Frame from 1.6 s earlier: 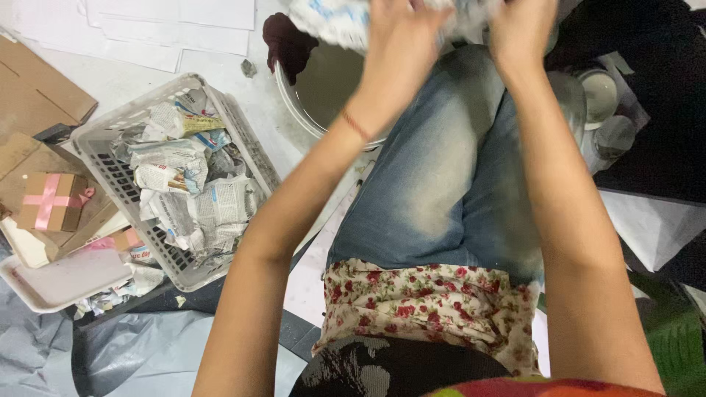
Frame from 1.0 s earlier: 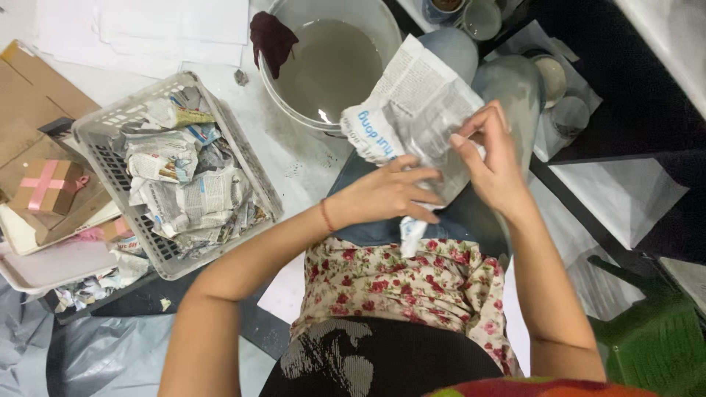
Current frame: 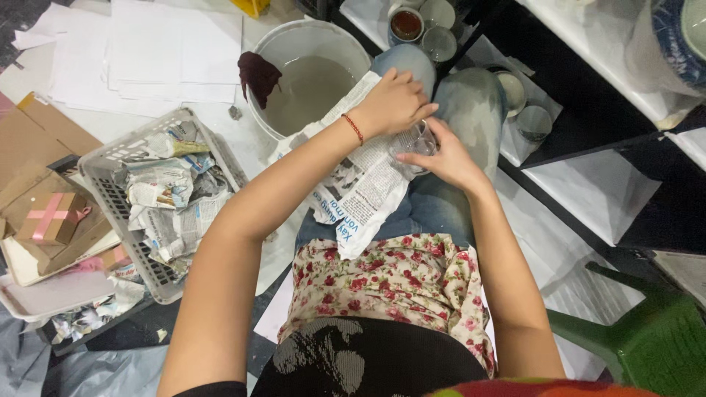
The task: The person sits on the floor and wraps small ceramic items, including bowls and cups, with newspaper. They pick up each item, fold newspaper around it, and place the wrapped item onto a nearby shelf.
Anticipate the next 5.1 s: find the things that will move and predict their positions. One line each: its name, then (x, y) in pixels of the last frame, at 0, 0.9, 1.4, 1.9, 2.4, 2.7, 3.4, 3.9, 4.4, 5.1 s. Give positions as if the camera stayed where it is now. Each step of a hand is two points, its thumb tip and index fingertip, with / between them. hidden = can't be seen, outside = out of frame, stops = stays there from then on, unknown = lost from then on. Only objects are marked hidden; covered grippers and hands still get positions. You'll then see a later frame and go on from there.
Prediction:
clear drinking glass: (413, 147) (396, 135) (381, 142) (386, 131) (382, 129) hidden hidden hidden hidden hidden
newspaper sheet with blue headline: (364, 176) (357, 187) (353, 171) (358, 154) (356, 157) (368, 121) (356, 110) (330, 128) (375, 125) (388, 157)
left hand: (431, 111)/(425, 107) (374, 153)/(386, 115) (352, 153)/(381, 125) (361, 141)/(389, 121) (367, 140)/(391, 117) (359, 125)/(372, 83) (360, 131)/(386, 115) (333, 129)/(349, 132) (361, 174)/(328, 91) (397, 185)/(407, 71)
right hand: (400, 160)/(412, 121) (397, 163)/(414, 124) (384, 163)/(396, 139) (424, 127)/(402, 122) (385, 144)/(403, 112) (381, 157)/(386, 124) (369, 158)/(392, 130) (338, 177)/(332, 159) (364, 188)/(394, 130) (400, 210)/(415, 157)

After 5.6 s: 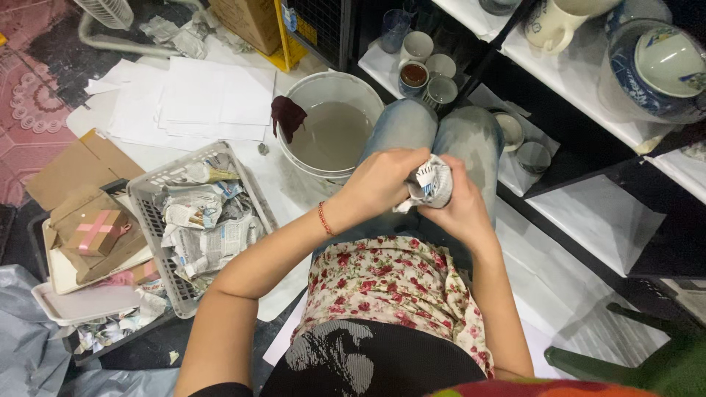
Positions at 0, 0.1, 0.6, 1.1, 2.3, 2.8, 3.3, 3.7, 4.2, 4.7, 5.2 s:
newspaper sheet with blue headline: (430, 183) (428, 183) (430, 182) (520, 197) outside hidden hidden hidden hidden hidden hidden
left hand: (422, 181)/(421, 163) (418, 193)/(422, 169) (408, 185)/(424, 177) (517, 231)/(515, 210) outside unknown
right hand: (417, 206)/(439, 158) (418, 207)/(437, 160) (420, 209)/(436, 160) (494, 218)/(540, 179) outside unknown

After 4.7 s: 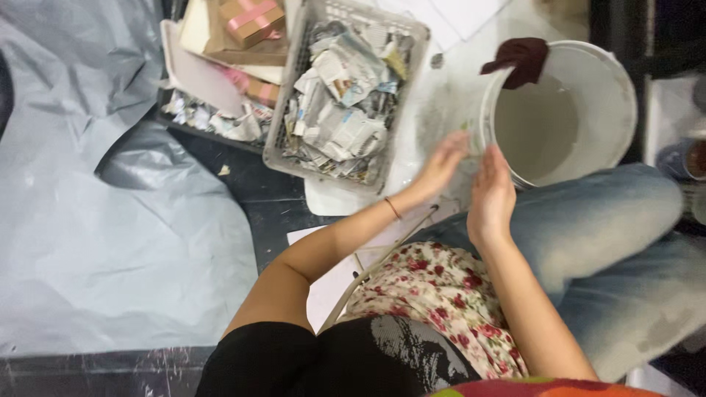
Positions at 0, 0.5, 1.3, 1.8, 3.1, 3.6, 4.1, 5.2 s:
crumpled newspaper piece with blue letters: (351, 132) (358, 127) (417, 178) (469, 246) (503, 242) (430, 165) (370, 140) hidden
newspaper sheet with light blue band: (351, 68) (351, 68) (351, 68) (351, 68) (364, 94) (348, 78) (360, 61) (470, 75)
left hand: (463, 149)/(466, 127) (341, 144)/(338, 140) (389, 206)/(405, 139) (423, 140)/(425, 133) (335, 102)/(321, 93) (338, 136)/(300, 119) (353, 88)/(345, 48) (391, 66)/(390, 40)
right hand: (502, 162)/(494, 147) (421, 173)/(417, 165) (447, 181)/(466, 151) (486, 237)/(500, 183) (529, 234)/(538, 214) (440, 156)/(453, 154) (375, 154)/(379, 128) (488, 138)/(504, 120)

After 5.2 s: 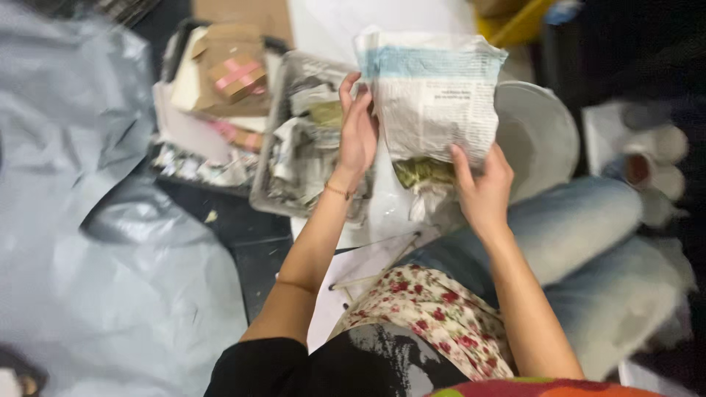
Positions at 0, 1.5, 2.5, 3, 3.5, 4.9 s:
newspaper sheet with light blue band: (432, 99) (602, 267) outside outside outside (668, 389)
small white ceramic dish: hidden outside outside hidden hidden (622, 380)
left hand: (364, 98)/(360, 76) (575, 257)/(585, 213) outside outside outside outside
right hand: (454, 150)/(466, 134) (596, 357)/(597, 329) outside unknown

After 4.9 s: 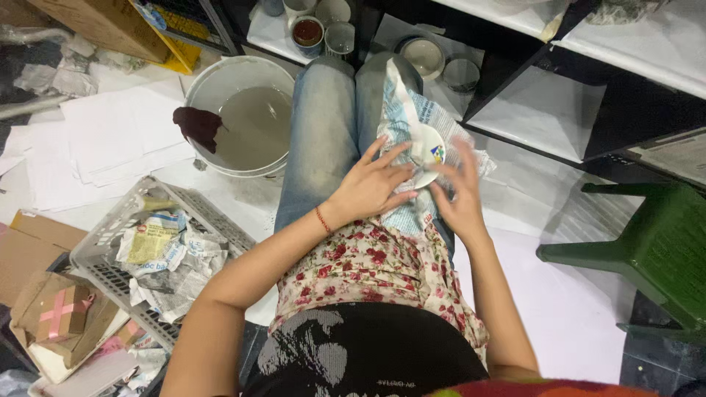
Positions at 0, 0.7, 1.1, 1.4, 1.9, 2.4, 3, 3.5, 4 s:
newspaper sheet with light blue band: (417, 138) (405, 135) (396, 145) (402, 164) (411, 162) (409, 151) (405, 143) (400, 137) (405, 144)
left hand: (415, 195)/(411, 169) (399, 199)/(397, 177) (395, 112)/(382, 108) (404, 143)/(401, 130) (392, 174)/(398, 163) (398, 190)/(393, 165) (395, 161)/(389, 152) (380, 170)/(387, 157) (385, 173)/(388, 167)
right hand: (433, 182)/(440, 165) (405, 186)/(404, 166) (384, 206)/(398, 173) (389, 192)/(405, 174) (413, 204)/(436, 176) (406, 168)/(419, 172) (401, 184)/(406, 169) (393, 178)/(403, 166) (413, 183)/(409, 168)

